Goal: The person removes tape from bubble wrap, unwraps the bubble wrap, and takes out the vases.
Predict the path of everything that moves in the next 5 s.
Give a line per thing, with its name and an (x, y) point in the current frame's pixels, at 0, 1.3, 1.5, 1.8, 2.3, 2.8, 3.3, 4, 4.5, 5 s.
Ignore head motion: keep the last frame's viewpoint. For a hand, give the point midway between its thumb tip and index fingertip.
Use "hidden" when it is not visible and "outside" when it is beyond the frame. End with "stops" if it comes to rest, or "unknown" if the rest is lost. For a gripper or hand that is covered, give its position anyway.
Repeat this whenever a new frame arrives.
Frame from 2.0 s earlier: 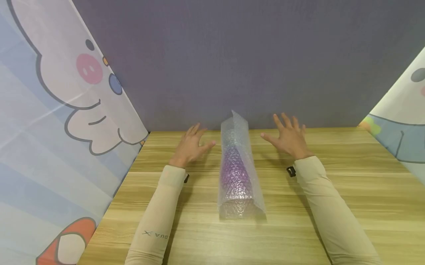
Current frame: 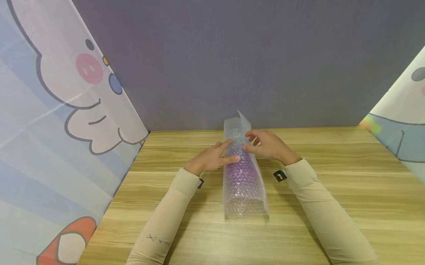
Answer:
clear bubble wrap sheet: (243, 167) (243, 167) (243, 167) (243, 168) (244, 167) (243, 168) (243, 167) (248, 168) (252, 167) (254, 168)
right hand: (245, 143) (247, 147) (248, 147) (249, 146) (249, 145) (250, 145) (251, 145) (261, 138) (270, 142) (277, 145)

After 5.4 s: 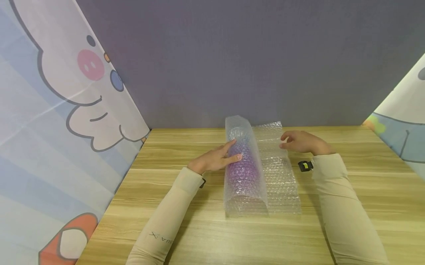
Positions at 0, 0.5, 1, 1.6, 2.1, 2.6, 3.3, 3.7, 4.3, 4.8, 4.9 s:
left hand: (240, 148) (239, 148) (233, 148) (234, 150) (242, 153) (258, 179) (256, 187) (251, 173) (242, 154) (237, 141) (236, 140)
right hand: (282, 144) (265, 151) (266, 162) (264, 163) (263, 162) (264, 163) stops

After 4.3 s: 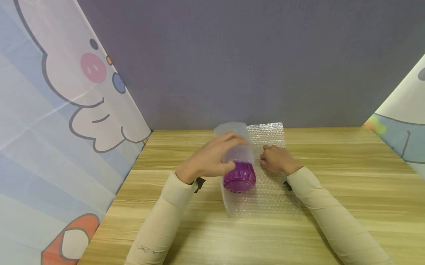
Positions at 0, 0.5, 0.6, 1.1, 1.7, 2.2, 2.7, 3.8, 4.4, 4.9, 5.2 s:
clear bubble wrap sheet: (250, 168) (248, 168) (248, 168) (246, 168) (245, 168) (244, 168) (242, 168) (238, 169) (236, 169) stops
left hand: (242, 155) (237, 141) (236, 141) (228, 143) (220, 149) (220, 141) (212, 145) (200, 152) (194, 154) (194, 157) (192, 158)

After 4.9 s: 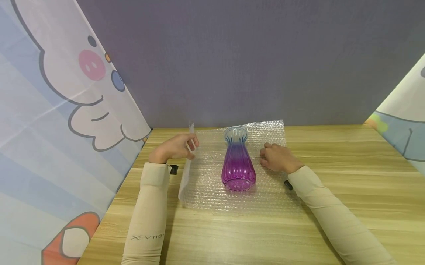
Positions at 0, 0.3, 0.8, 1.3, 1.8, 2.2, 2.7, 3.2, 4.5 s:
left hand: (194, 155) (192, 157) (187, 158) (174, 155) (173, 155) (177, 147) (201, 153) (212, 159) (212, 159)

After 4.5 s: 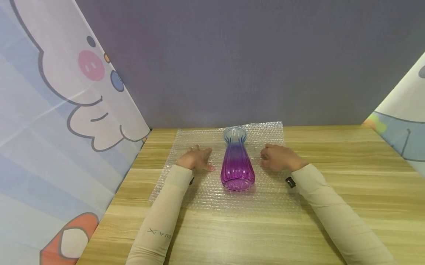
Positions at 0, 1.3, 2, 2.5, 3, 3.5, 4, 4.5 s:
right hand: (263, 164) (242, 155) (240, 157) (240, 157) (240, 157) (240, 157) (242, 155) (245, 152)

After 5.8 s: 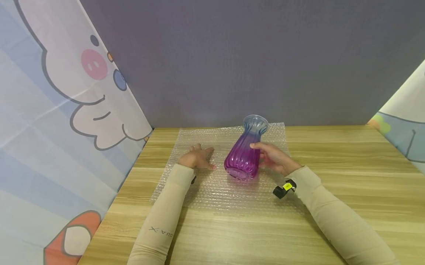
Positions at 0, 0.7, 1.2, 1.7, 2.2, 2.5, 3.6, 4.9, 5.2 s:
purple and blue glass vase: (246, 149) (251, 144) (253, 142) (254, 141) (258, 139) (258, 139) (264, 134) (276, 127) (279, 125)
right hand: (250, 147) (254, 143) (257, 135) (259, 134) (262, 132) (261, 132) (269, 128) (281, 123) (282, 122)

